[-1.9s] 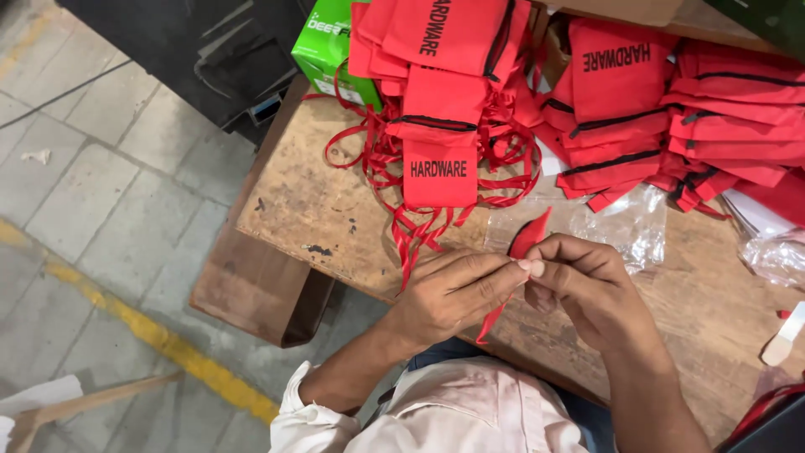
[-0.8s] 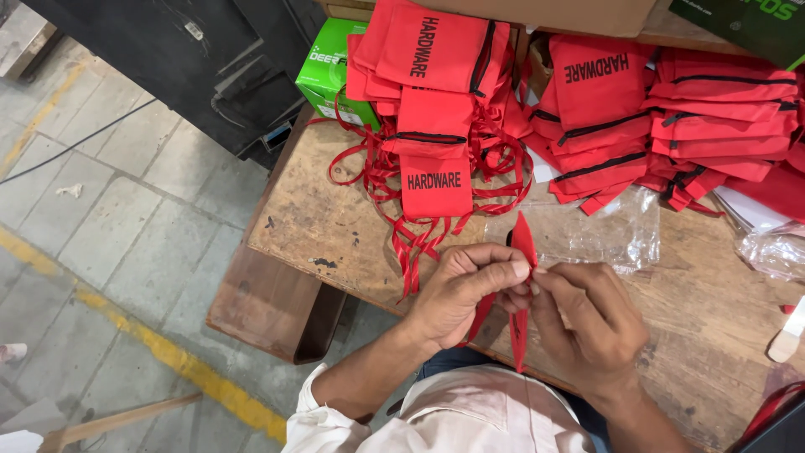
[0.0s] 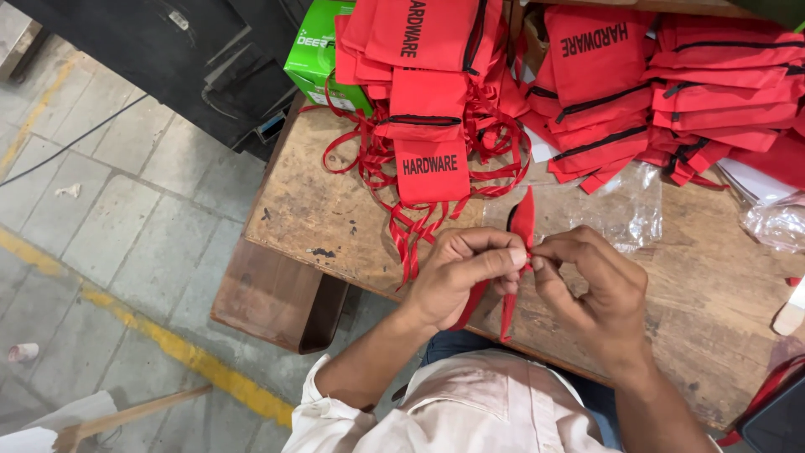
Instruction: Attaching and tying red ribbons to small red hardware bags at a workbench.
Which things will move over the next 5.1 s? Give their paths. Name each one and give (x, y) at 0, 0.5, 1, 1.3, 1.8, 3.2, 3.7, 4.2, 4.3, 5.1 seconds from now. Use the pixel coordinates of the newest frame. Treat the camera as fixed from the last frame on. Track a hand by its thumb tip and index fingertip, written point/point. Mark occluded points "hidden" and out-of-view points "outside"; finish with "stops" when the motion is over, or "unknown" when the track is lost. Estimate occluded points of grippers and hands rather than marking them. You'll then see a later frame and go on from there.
red HARDWARE zip bag: (518, 245) (513, 243) (552, 243) (701, 180) (735, 147) (700, 168) stops
small knife with pale handle: (792, 310) (792, 310) (792, 310) (792, 310) (792, 310) (690, 304) (625, 299) (597, 323) (583, 330) (603, 318)
long red ribbon: (473, 302) (475, 303) (507, 295) (574, 281) (553, 317) (617, 290) (548, 326) (575, 315) stops
left hand: (513, 256)/(524, 255) (518, 259)/(528, 254) (528, 260)/(530, 253) (540, 297)/(542, 276) (516, 345)/(528, 334) (583, 342)/(619, 301) (559, 305)/(574, 300) (555, 330)/(571, 295) (546, 324)/(571, 291) (558, 333)/(547, 323)
right hand: (540, 263)/(543, 252) (551, 260)/(554, 248) (522, 308)/(550, 254) (707, 211)/(736, 206) (702, 239)/(724, 208) (660, 360)/(672, 353) (607, 349)/(616, 338) (600, 361)/(599, 347) (588, 370)/(583, 355) (607, 349)/(608, 338)

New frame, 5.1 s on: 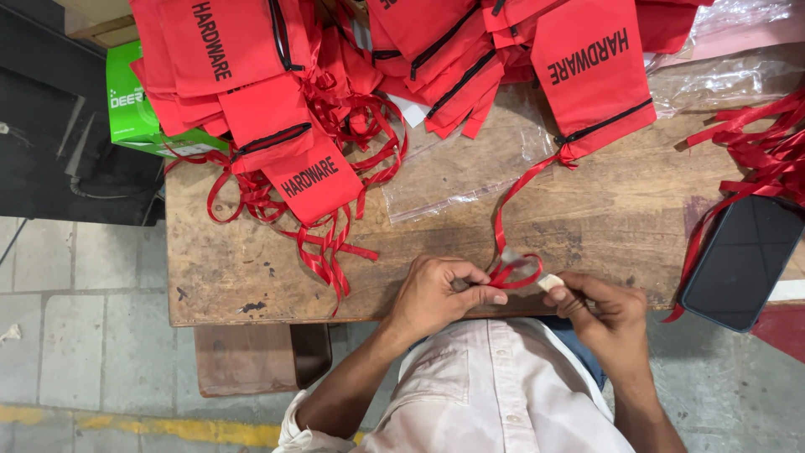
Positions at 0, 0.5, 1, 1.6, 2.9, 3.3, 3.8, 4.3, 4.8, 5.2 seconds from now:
red HARDWARE zip bag: (592, 72) (592, 72) (592, 72) (600, 87) (446, 34) (209, 54) stops
red HARDWARE zip bag: (421, 23) (421, 23) (421, 23) (421, 23) (421, 23) (421, 23) (421, 23) (421, 23) outside (481, 178)
small knife with pale handle: (538, 274) (548, 276) (592, 225) (584, 231) stops
long red ribbon: (513, 272) (514, 275) (352, 255) (381, 267) (400, 247) (392, 249) (391, 241) (390, 235) (394, 234) (414, 239)
left hand: (502, 298)/(490, 287) (501, 294)/(486, 283) (351, 248)/(299, 211) (380, 257)/(360, 237) (407, 255)/(398, 235) (394, 257)/(382, 237) (397, 250)/(381, 233) (394, 247)/(380, 229) (405, 248)/(389, 231) (412, 250)/(407, 231)
right hand: (555, 289)/(552, 276) (569, 287)/(567, 276) (613, 235)/(619, 222) (652, 163)/(651, 146) (523, 1)/outside (339, 51)/(333, 1) (418, 335)/(415, 322) outside (439, 40)/(447, 31) (483, 251)/(477, 234)

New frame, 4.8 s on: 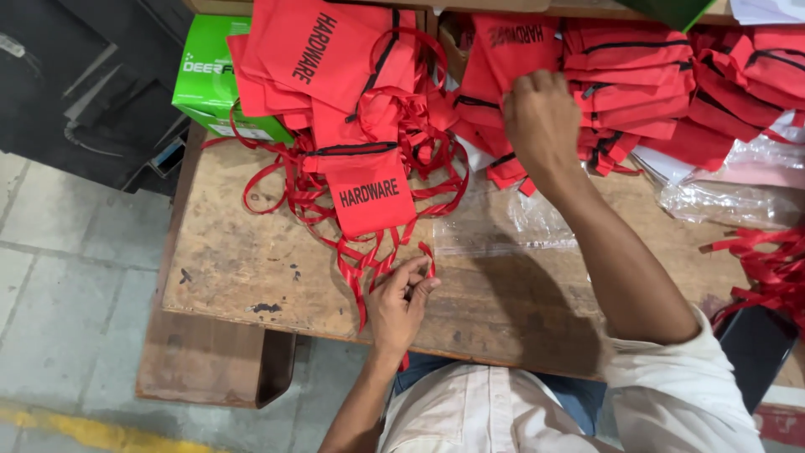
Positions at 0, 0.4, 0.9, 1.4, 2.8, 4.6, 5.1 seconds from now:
red HARDWARE zip bag: (518, 53) (528, 228) (513, 225) (513, 225) (513, 248) (565, 268) (559, 268)
long red ribbon: (429, 264) (445, 274) (519, 314) (516, 299) (510, 316) hidden hidden
left hand: (437, 280)/(424, 260) (442, 283)/(440, 265) (520, 324)/(498, 262) (522, 326)/(486, 251) (511, 313)/(512, 303) (576, 346)/(597, 335) (570, 325)/(588, 306)
right hand: (508, 103)/(517, 97) (514, 297)/(513, 279) (539, 317)/(521, 302) (535, 310)/(526, 297) (545, 284)/(543, 280) unknown

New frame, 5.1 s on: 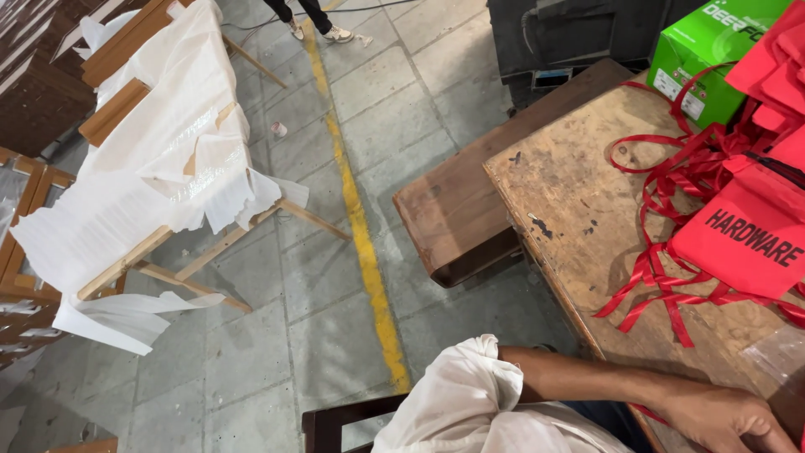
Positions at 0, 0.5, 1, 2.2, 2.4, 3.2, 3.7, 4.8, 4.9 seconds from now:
red HARDWARE zip bag: outside outside (796, 334) (786, 347) (786, 349) (789, 343) (787, 346) (792, 351) (792, 351)
long red ribbon: hidden outside (633, 417) (625, 414) (629, 414) (643, 410) stops
left hand: outside outside (717, 396)/(728, 391) (709, 404)/(717, 400) (708, 405)/(718, 401) (705, 406)/(719, 397) (706, 400)/(718, 395) (707, 386)/(715, 377) (704, 383)/(710, 379)

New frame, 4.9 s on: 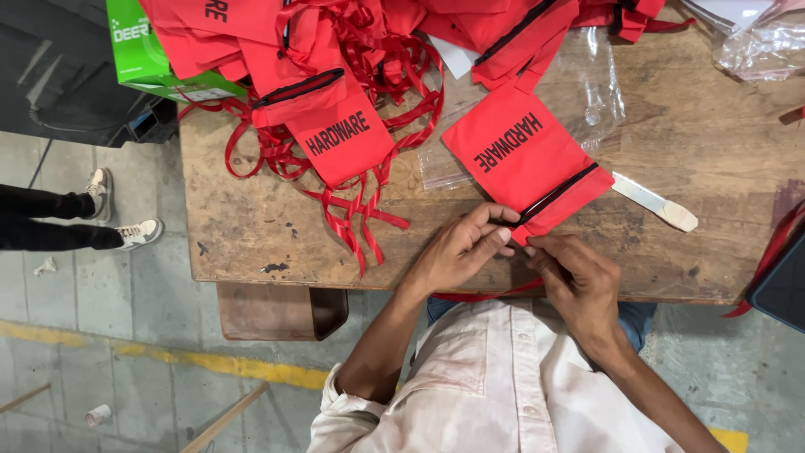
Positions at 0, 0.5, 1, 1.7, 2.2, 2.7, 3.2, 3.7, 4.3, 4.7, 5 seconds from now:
red HARDWARE zip bag: (525, 160) (521, 162) (525, 166) (537, 178) (567, 154) (587, 99) (529, 154) (496, 168) (469, 211) (517, 230) (538, 226)
long red ribbon: (488, 294) (485, 298) (479, 311) (485, 320) (465, 291) (469, 263) (503, 258) (505, 262) (400, 314) (391, 328) (394, 332)
left hand: (506, 233)/(514, 219) (506, 230)/(506, 228) (505, 239)/(508, 239) (526, 252)/(525, 241) (537, 277)/(523, 247) (539, 239)/(547, 223) (457, 279)/(473, 270) (453, 301)/(475, 307) (499, 291)/(504, 274) (516, 332)/(513, 305) (524, 319)/(511, 313)
right hand: (538, 253)/(533, 238) (530, 256)/(530, 239) (516, 255)/(522, 232) (537, 261)/(537, 238) (599, 181)/(597, 174) (607, 111)/(598, 103) (574, 164)/(566, 156) (616, 155)/(584, 141) (575, 178)/(571, 165) (575, 219)/(558, 198) (558, 208)/(562, 200)

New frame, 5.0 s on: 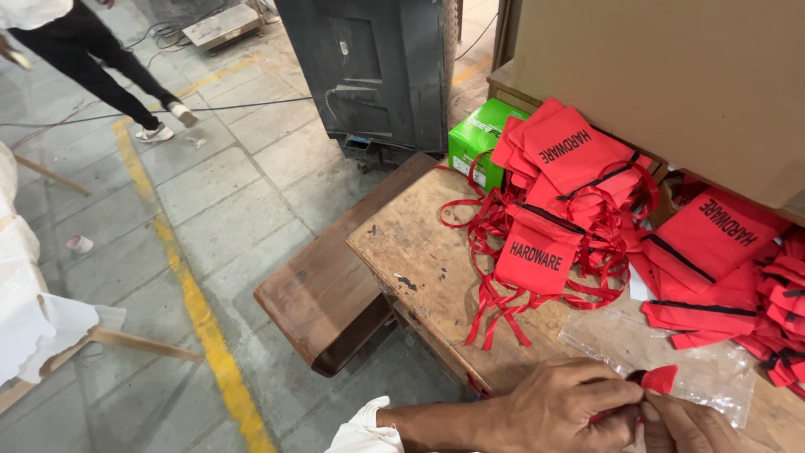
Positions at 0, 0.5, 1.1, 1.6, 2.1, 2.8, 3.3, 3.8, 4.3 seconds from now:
red HARDWARE zip bag: (648, 388) (614, 444) (578, 414) (613, 417) (626, 383) (629, 408) (612, 374) (603, 425) (606, 432)
long red ribbon: (475, 384) (486, 383) (607, 407) (594, 427) (614, 405) (641, 418) (562, 415) (613, 431) (580, 407)
left hand: (623, 427)/(620, 414) (623, 401)/(631, 386) (606, 415)/(632, 407) (593, 415)/(595, 419) (601, 399)/(607, 403) (587, 406)/(619, 397) (577, 388)/(587, 398) (601, 425)/(614, 421) (602, 425)/(602, 413)
right hand: (648, 400)/(659, 394) (649, 411)/(650, 401) (619, 413)/(606, 416) (602, 426)/(610, 386) (610, 417)/(632, 407) (652, 426)/(656, 433) (642, 430)/(643, 425) (629, 425)/(632, 408) (621, 430)/(621, 411)

